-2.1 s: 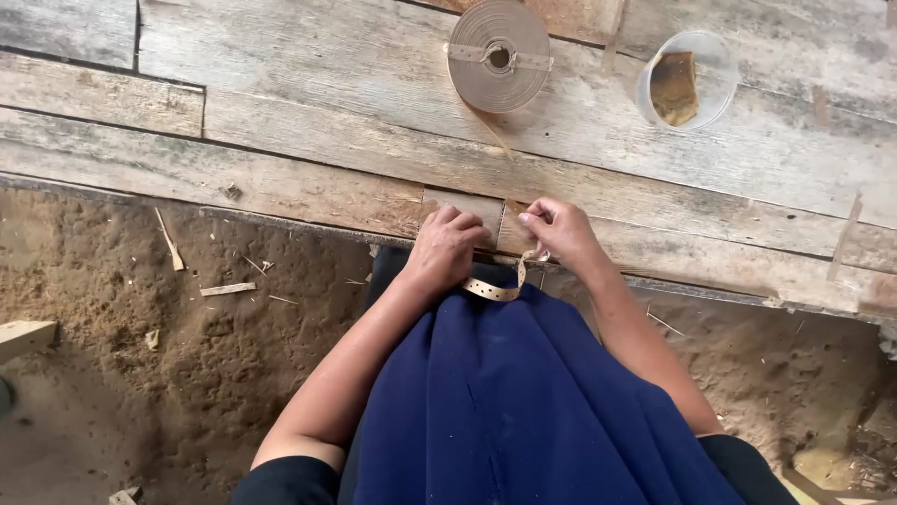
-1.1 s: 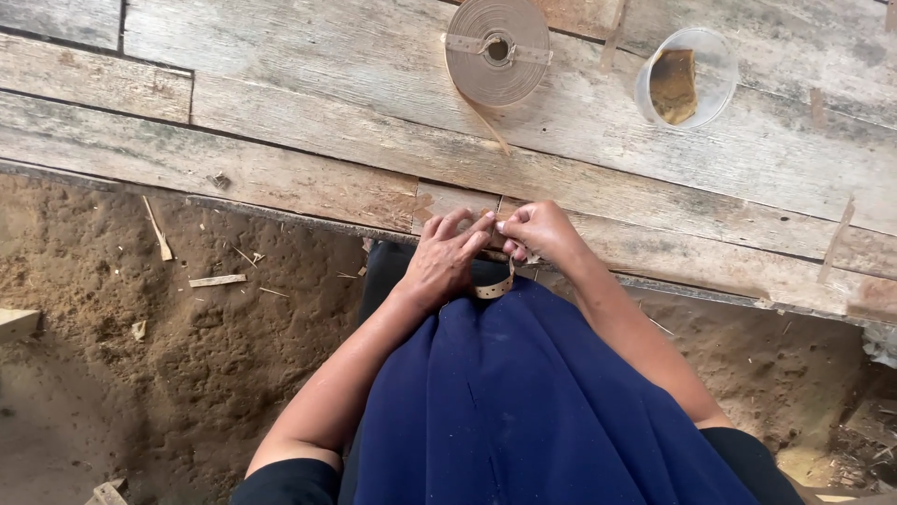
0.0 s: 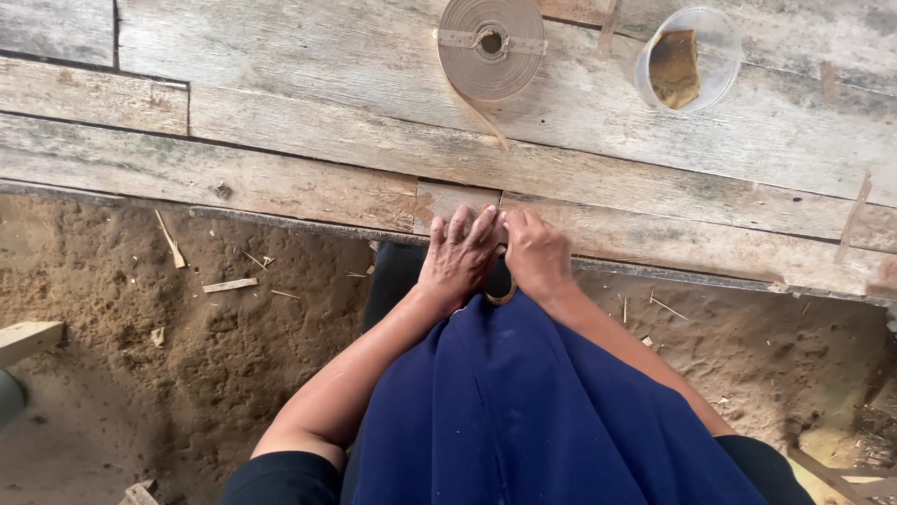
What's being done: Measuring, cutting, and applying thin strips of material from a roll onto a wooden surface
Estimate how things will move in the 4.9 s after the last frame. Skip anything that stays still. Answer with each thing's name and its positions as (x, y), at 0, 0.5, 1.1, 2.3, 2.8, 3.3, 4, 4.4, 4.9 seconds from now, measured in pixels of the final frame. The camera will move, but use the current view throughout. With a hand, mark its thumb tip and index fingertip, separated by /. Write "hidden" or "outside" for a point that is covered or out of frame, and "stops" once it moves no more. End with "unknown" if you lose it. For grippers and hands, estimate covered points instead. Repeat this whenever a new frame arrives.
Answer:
perforated brown paper tape strip: (505, 292) (528, 274) (546, 232) (513, 236) (502, 232) (501, 225) (491, 260) (490, 256) (490, 251)
left hand: (501, 251)/(502, 220) (507, 249)/(511, 223) (533, 265)/(530, 211) (492, 261)/(494, 271) (477, 249)/(475, 267) (479, 246)/(477, 264) (492, 280)/(484, 287) (498, 309)/(494, 311) (481, 276)/(474, 271)
right hand: (510, 221)/(514, 228) (542, 208)/(554, 212) (551, 213)/(544, 200) (539, 206)/(557, 196) (523, 214)/(537, 205) (528, 209)/(549, 194) (466, 181)/(476, 138) (466, 197)/(481, 152) (471, 187)/(479, 146)

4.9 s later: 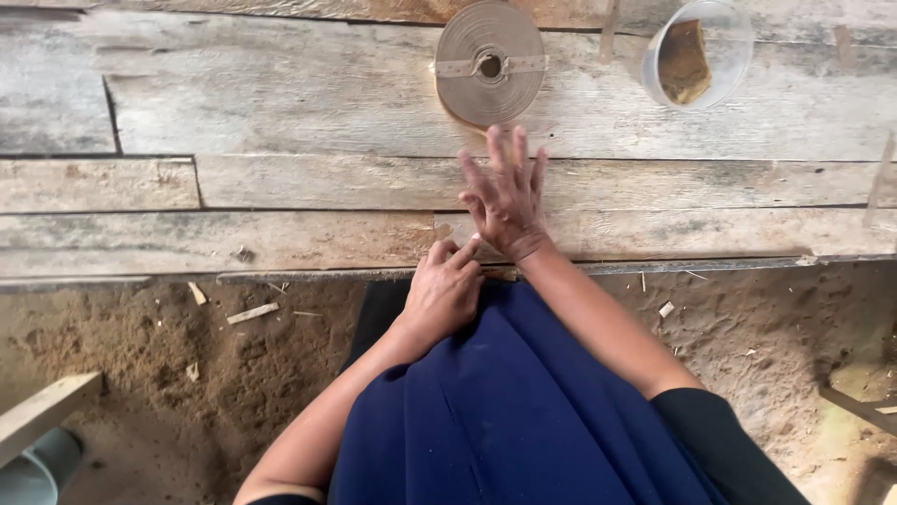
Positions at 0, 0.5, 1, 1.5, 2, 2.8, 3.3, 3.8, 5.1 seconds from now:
perforated brown paper tape strip: (486, 252) (510, 186) (683, 62) (631, 45) (600, 78) (628, 183) (695, 98) (527, 149) (515, 151)
roll of brown paper tape: (489, 66) (489, 66) (489, 66) (489, 66) (489, 66) (489, 66) (489, 66) (450, 5) outside
left hand: (480, 279)/(473, 275) (500, 213)/(506, 202) (625, 114)/(621, 129) (605, 74)/(602, 100) (640, 62)/(640, 91) (624, 225)/(622, 230) (431, 113)/(441, 96) (419, 106)/(424, 74) (499, 199)/(509, 191)
right hand: (459, 191)/(460, 149) (529, 212)/(524, 173) outside (676, 56)/(666, 5) (616, 112)/(586, 66) (674, 85)/(676, 58) (685, 149)/(685, 118) (540, 198)/(525, 174) (528, 190)/(521, 167)

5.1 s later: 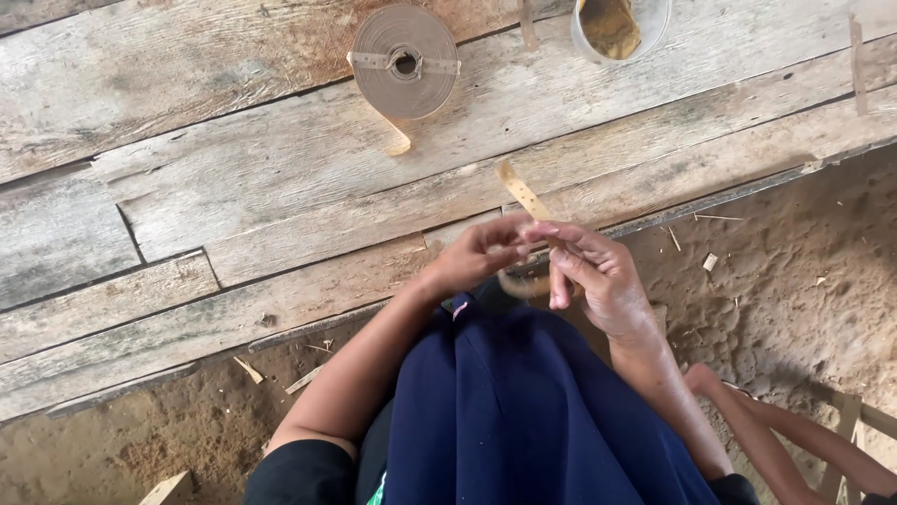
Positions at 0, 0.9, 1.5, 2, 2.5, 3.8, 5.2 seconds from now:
perforated brown paper tape strip: (534, 213) (522, 235) (507, 216) (496, 212) (495, 217) (501, 231) (505, 253)
left hand: (530, 259)/(539, 246) (497, 201)/(504, 218) (484, 149)/(483, 148) (474, 134)/(467, 132) (473, 132)/(457, 117) (501, 193)/(487, 133) (505, 236)/(502, 178)
right hand: (556, 250)/(543, 228) (543, 263)/(529, 240) (516, 235)/(509, 238) (503, 238)/(496, 249) (503, 242)/(495, 254) (503, 251)/(501, 269) (505, 257)/(503, 271)

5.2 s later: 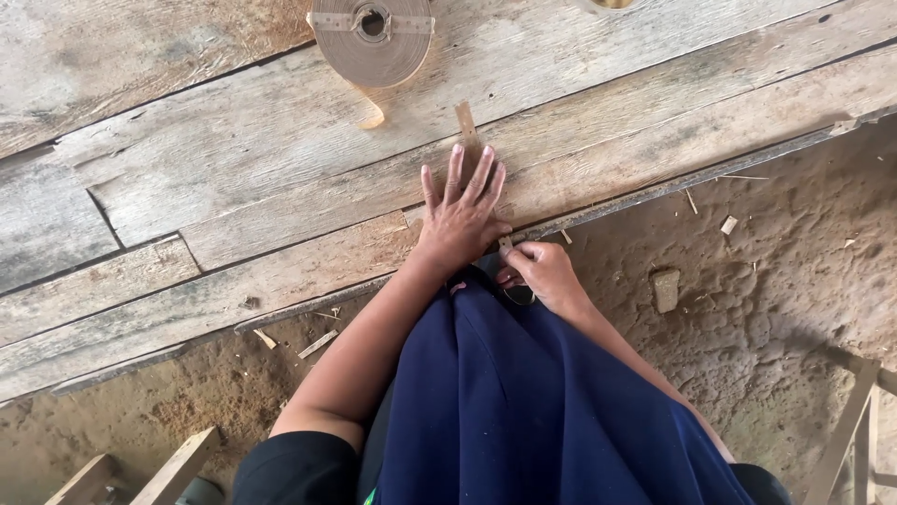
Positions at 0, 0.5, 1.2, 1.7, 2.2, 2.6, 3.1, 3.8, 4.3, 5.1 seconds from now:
perforated brown paper tape strip: (506, 247) (517, 285) (619, 125) (623, 164) (595, 133) (608, 161) (618, 152) (560, 177) (643, 35) outside
left hand: (506, 229)/(503, 167) (510, 235)/(505, 169) (513, 223)/(500, 167) (506, 220)/(504, 175) (496, 220)/(492, 173) (469, 230)/(479, 171) (470, 213)/(486, 165) (579, 231)/(561, 151) (578, 124)/(578, 139) (556, 56)/(565, 71)
right hand: (506, 252)/(504, 265) (517, 253)/(519, 267) (574, 134)/(601, 115) (474, 133)/(528, 94) (467, 116)/(524, 71) (478, 193)/(524, 138) (486, 179)/(522, 136) (543, 206)/(538, 204) outside (600, 81)/(560, 28)

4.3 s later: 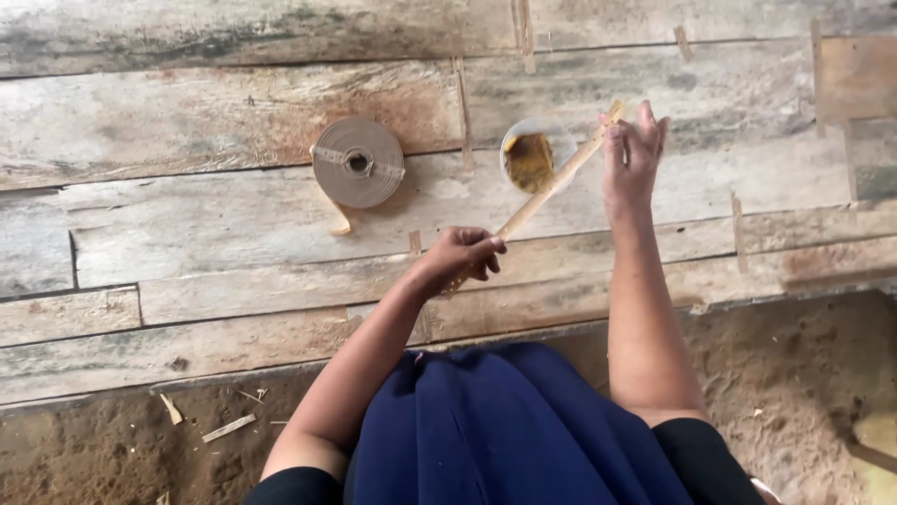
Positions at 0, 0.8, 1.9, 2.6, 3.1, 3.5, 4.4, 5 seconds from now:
perforated brown paper tape strip: (547, 192) (532, 157) (393, 298) (372, 320) (374, 321) (369, 331) (371, 343) (372, 348)
left hand: (499, 242)/(499, 254) (490, 193)/(495, 205) (367, 365)/(386, 320) (335, 257)/(351, 235) (355, 254)/(362, 225) (362, 252)/(360, 225) (371, 276)/(357, 216) (373, 282)/(370, 249)
right hand: (607, 128)/(603, 129) (520, 218)/(495, 177) (402, 256)/(403, 253) (376, 291)/(379, 296) (378, 288)/(380, 292) (365, 317)/(369, 319) (361, 325)/(362, 344) (355, 320)/(358, 345)

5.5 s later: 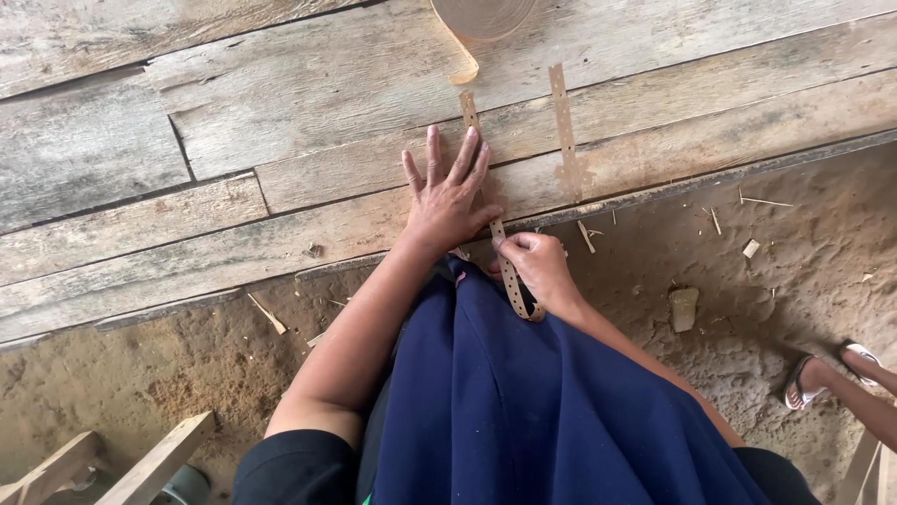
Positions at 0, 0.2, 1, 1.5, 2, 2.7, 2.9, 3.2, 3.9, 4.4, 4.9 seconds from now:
perforated brown paper tape strip: (507, 269) (510, 276) (618, 146) (572, 188) (515, 78) hidden hidden hidden (561, 138) (652, 116) outside
left hand: (502, 214)/(487, 148) (502, 224)/(487, 146) (500, 230)/(482, 148) (502, 229)/(462, 154) (508, 232)/(475, 163) (507, 226)/(470, 149) (504, 226)/(473, 142) (486, 190)/(486, 139) (498, 186)/(487, 129) (630, 160)/(622, 184) (676, 42)/(678, 69)
right hand: (491, 246)/(489, 255) (490, 249)/(489, 260) (608, 125)/(617, 120) (476, 164)/(519, 127) (467, 133)/(523, 84) (482, 157)/(525, 100) (489, 160)/(522, 113) (502, 191)/(518, 142) (538, 163)/(555, 120) (675, 91)/(713, 24) outside

